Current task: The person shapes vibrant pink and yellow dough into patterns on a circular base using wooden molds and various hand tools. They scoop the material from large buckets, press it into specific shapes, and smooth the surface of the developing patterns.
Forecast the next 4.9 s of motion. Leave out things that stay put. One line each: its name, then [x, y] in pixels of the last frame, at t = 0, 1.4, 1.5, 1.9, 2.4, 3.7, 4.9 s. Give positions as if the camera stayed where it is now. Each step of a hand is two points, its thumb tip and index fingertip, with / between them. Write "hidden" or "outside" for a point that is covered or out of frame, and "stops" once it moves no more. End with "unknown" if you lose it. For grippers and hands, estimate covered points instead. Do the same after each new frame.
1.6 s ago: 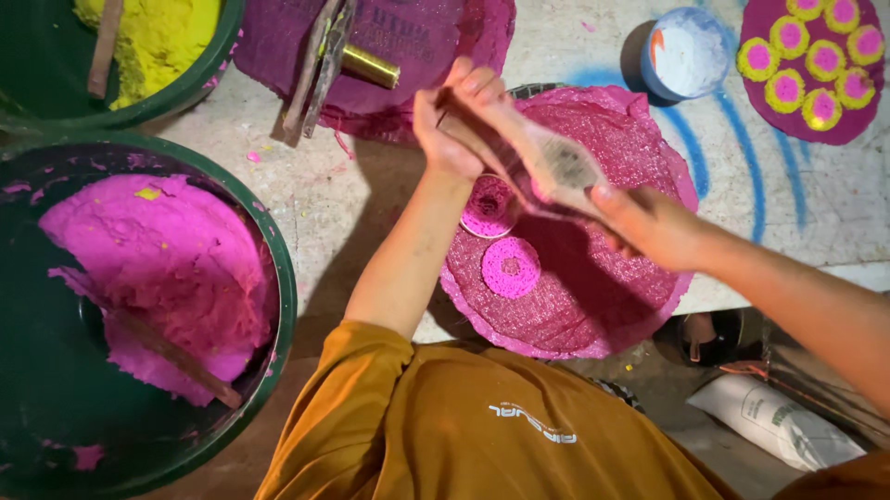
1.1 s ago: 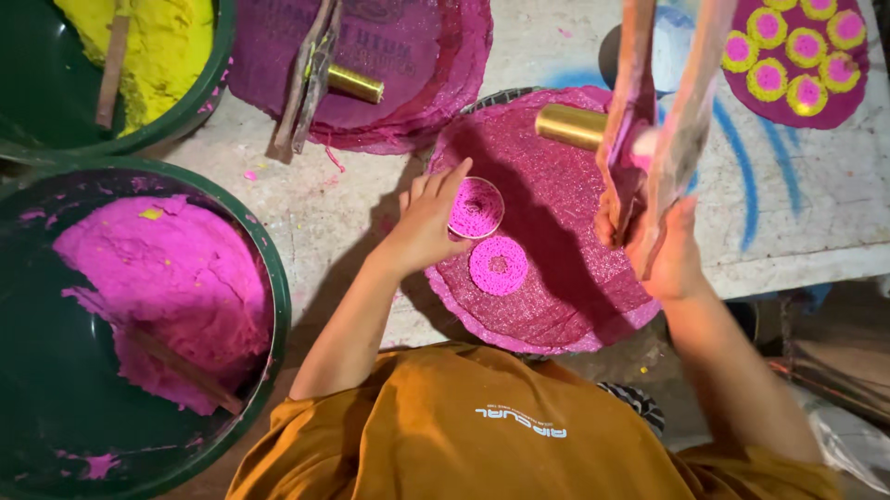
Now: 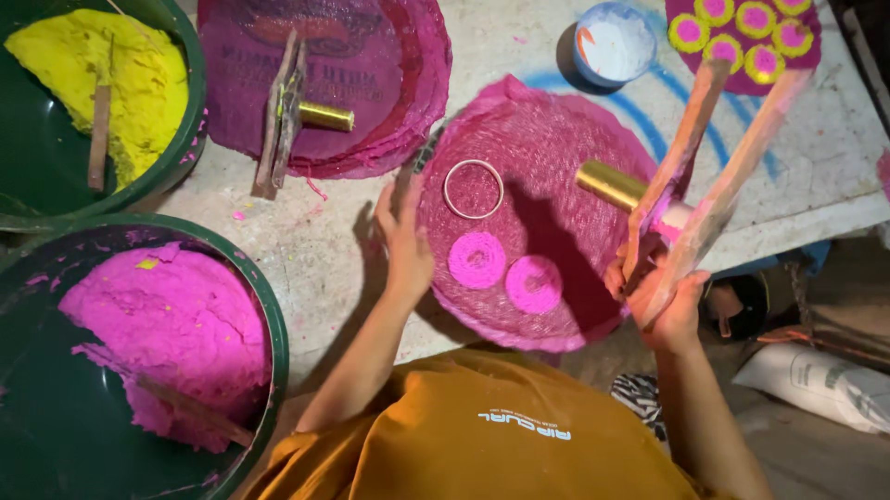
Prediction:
wooden dough press with brass barrel: [670, 219] [488, 184] [489, 179] [462, 185] [628, 166] outside outside
white ring mold: [474, 189] [474, 189] [474, 189] [474, 189] [449, 209] [439, 152] [439, 152]
round tray lined with pink mesh: [540, 215] [517, 202] stops
pink-stained wooden spatula: [192, 408] [192, 408] [192, 408] [192, 408] [192, 408] [192, 408] [140, 345]
left hand: [419, 228]/[419, 178] [372, 126]/[395, 138] [372, 114]/[395, 126] [345, 117]/[372, 133] [444, 232]/[437, 158] [411, 488]/[459, 440] outside
right hand: [714, 276]/[635, 243] [527, 190]/[559, 230] [525, 182]/[549, 213] [503, 192]/[524, 230] [688, 212]/[622, 233] outside/[514, 467] [149, 355]/[134, 345]

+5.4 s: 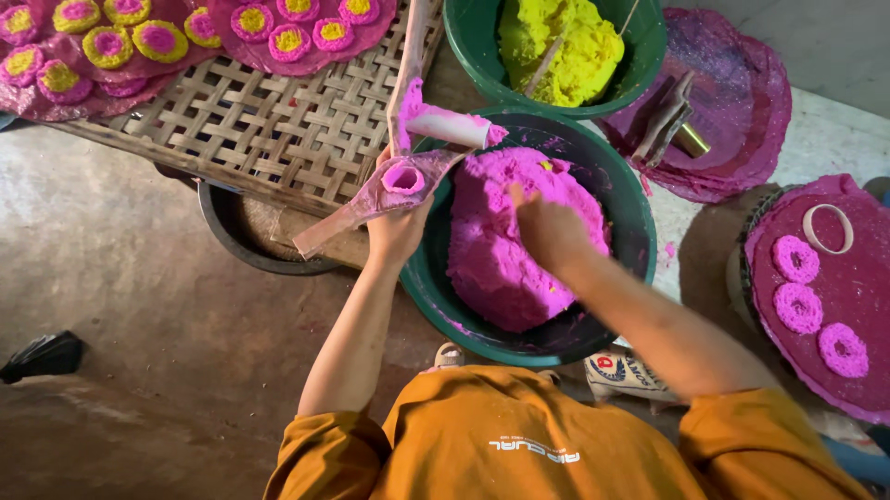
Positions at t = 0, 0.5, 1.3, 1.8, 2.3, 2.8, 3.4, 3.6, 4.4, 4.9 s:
wooden dough press with brass barrel: [399, 167] [414, 159] [521, 238] [472, 172] [489, 182] [501, 200] [503, 185] [666, 299] outside outside
round tray lined with pink mesh: [837, 292] [837, 292] [837, 292] [837, 292] [837, 292] [837, 292] [837, 292] [837, 292] [837, 292] [829, 321]
pink-stained wooden spatula: [520, 201] [488, 272] [706, 278] [556, 295] [570, 210] [567, 225] [562, 241] stops
left hand: [435, 180]/[407, 143] [444, 174]/[420, 138] [541, 249]/[524, 193] [504, 193]/[473, 122] [511, 197]/[501, 146] [510, 207]/[494, 130] [482, 241]/[488, 226] [609, 334]/[632, 330] outside [767, 213]/[787, 196]
right hand: [531, 216]/[523, 190] [535, 294]/[501, 280] [605, 290]/[595, 272] [591, 321]/[565, 302] [593, 265]/[585, 228] [592, 252]/[585, 237] [596, 261]/[601, 200] [648, 256]/[665, 196] outside outside

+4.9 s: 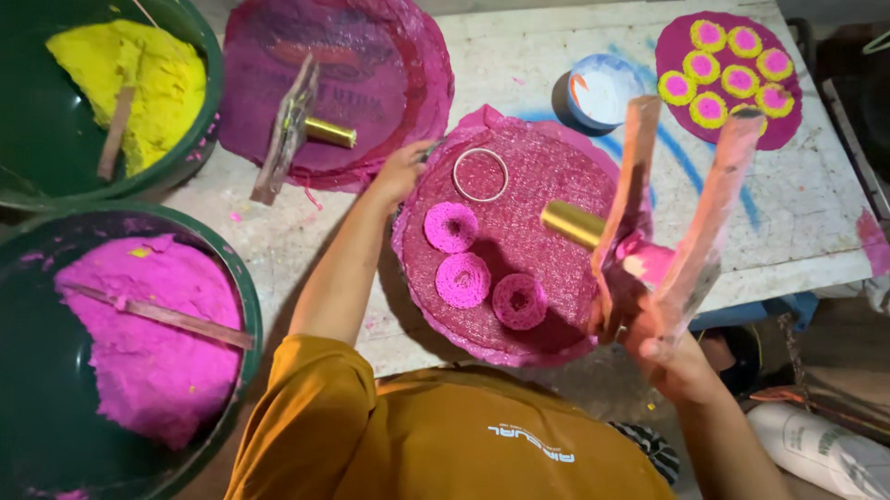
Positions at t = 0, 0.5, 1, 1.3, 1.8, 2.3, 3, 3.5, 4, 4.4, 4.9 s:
wooden dough press with brass barrel: [642, 261] [594, 210] [497, 258] [485, 206] [482, 206] [461, 206] [594, 175] [596, 182] [479, 165] [492, 165] [484, 171]
white ring mold: [480, 175] [443, 221] [427, 229] [427, 229] [427, 229] [427, 229] [446, 235] [455, 186] [462, 197] stops
round tray lined with pink mesh: [515, 236] [493, 227] stops
left hand: [423, 167]/[434, 143] [427, 260]/[439, 234] [356, 171]/[421, 139] [354, 143]/[378, 143] [374, 155]/[391, 156] [352, 144]/[374, 153] [456, 275]/[455, 198] [476, 199]/[460, 133] [361, 90]/[395, 105] [394, 108]/[415, 122] [392, 104]/[409, 117]
right hand: [650, 351]/[611, 282] [616, 293]/[588, 248] [553, 262]/[519, 304] [539, 203]/[537, 259] [522, 210]/[544, 262] [506, 217]/[521, 263] [664, 206]/[590, 225] [650, 219]/[584, 235] [515, 170]/[533, 221] [526, 172]/[552, 210] [517, 179]/[536, 213]

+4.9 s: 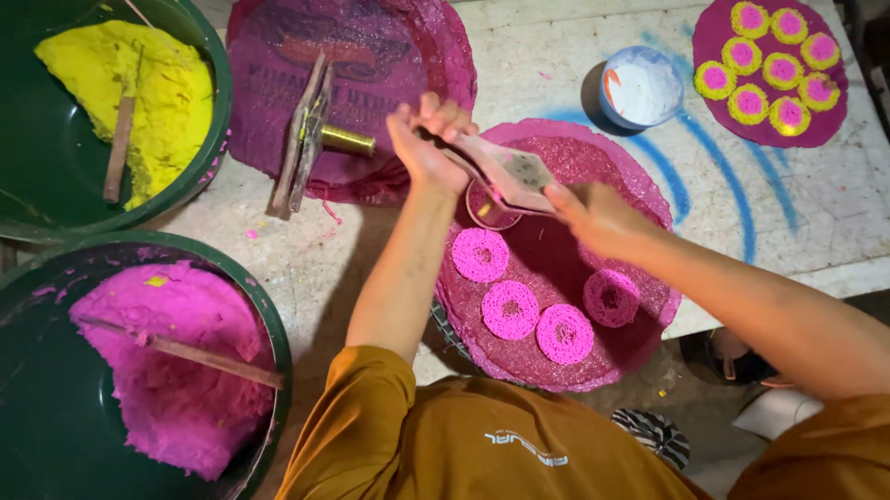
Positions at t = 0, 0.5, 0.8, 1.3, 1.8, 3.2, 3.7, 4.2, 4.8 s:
wooden dough press with brass barrel: [512, 176] [656, 193] [716, 264] [557, 399] outside outside outside outside [67, 405]
white ring mold: [492, 206] [486, 196] [511, 185] [501, 170] stops
pink-stained wooden spatula: [188, 353] [188, 353] [188, 353] [188, 353] [188, 353] [265, 305] [267, 349] [207, 347] [242, 367]
left hand: [407, 102]/[427, 117] [500, 226]/[465, 151] [516, 218]/[492, 138] [564, 426]/[577, 378] outside outside outside [25, 421]/outside [102, 412]/[80, 373]
right hand: [550, 186]/[566, 220] [706, 242]/[640, 250] [744, 327]/[662, 317] [609, 471]/[650, 405] outside [133, 323]/[119, 298] [146, 383]/[142, 361] [153, 401]/[143, 382] [111, 457]/[98, 440]

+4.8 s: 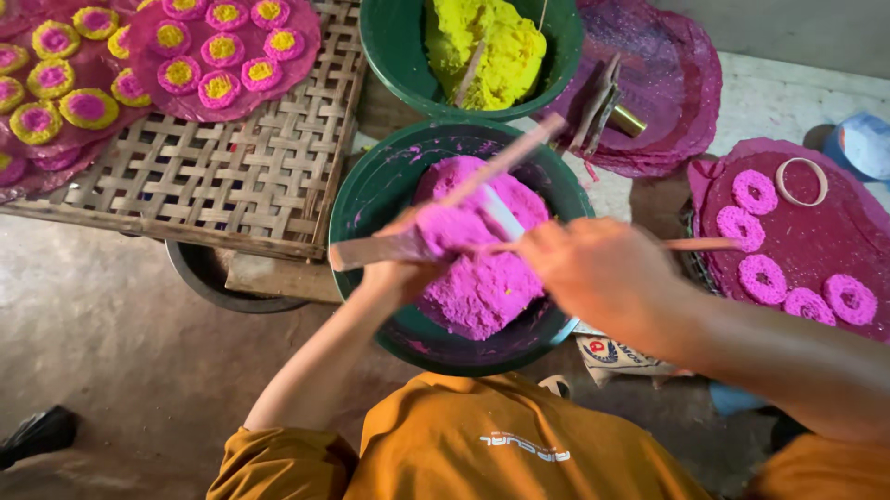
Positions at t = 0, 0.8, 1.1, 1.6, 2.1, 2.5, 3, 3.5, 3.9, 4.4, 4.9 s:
wooden dough press with brass barrel: [434, 231] [427, 212] [450, 227] [436, 222] [434, 207] [398, 171] [400, 156] [398, 135] [352, 77] [783, 295] [874, 363]
pink-stained wooden spatula: [612, 246] [648, 193] [621, 234] [607, 247] [591, 229] [484, 135] [507, 213] [506, 206] [488, 249] [513, 258] [513, 258]
left hand: [457, 246]/[452, 210] [441, 226]/[445, 191] [472, 246]/[465, 217] [454, 232]/[444, 194] [458, 217]/[458, 168] [430, 189]/[414, 136] [432, 172]/[420, 118] [431, 147]/[390, 76] [389, 109]/[382, 87] [688, 339]/[698, 296] [858, 391]/[884, 370]
right hand: [553, 263]/[541, 248] [587, 222]/[560, 200] [525, 258]/[515, 240] [514, 253]/[501, 224] [493, 231]/[490, 214] [534, 203]/[517, 150] [524, 239]/[516, 210] [512, 236]/[506, 203] [511, 278]/[495, 252] outside outside

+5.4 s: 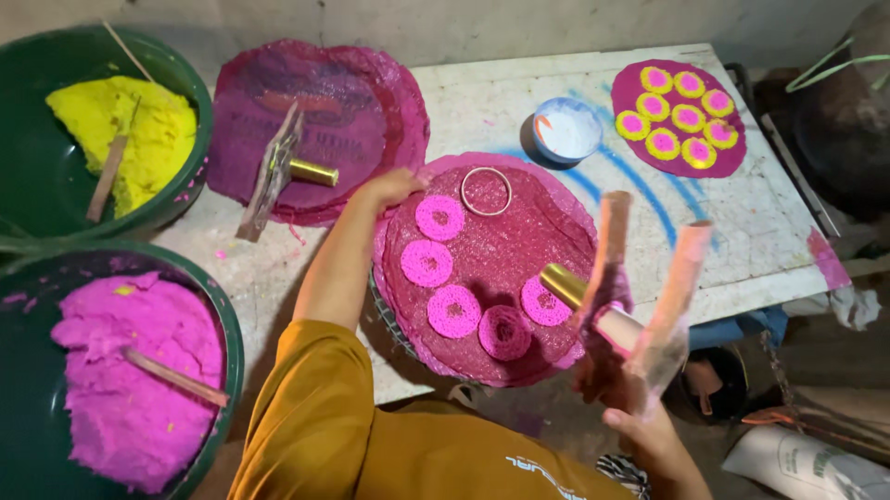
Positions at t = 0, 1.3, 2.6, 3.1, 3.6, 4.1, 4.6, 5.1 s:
wooden dough press with brass barrel: [623, 331] [462, 219] [487, 210] [599, 215] [671, 262] [545, 249] [521, 237] [505, 234]
white ring mold: [485, 192] [485, 192] [485, 192] [437, 253] [500, 253] [500, 265] stops
left hand: [432, 182]/[429, 183] [356, 166]/[370, 151] [392, 164]/[423, 146] [447, 283]/[422, 208] [507, 286]/[505, 208] [429, 165]/[468, 179] [421, 185]/[443, 196] [410, 176]/[429, 187]
right hand: [614, 423]/[595, 363] [526, 218]/[517, 273] [543, 222]/[555, 264] [657, 255]/[581, 255] [729, 320]/[637, 299] [592, 257]/[585, 301] [558, 244]/[582, 289] [540, 246]/[562, 283]

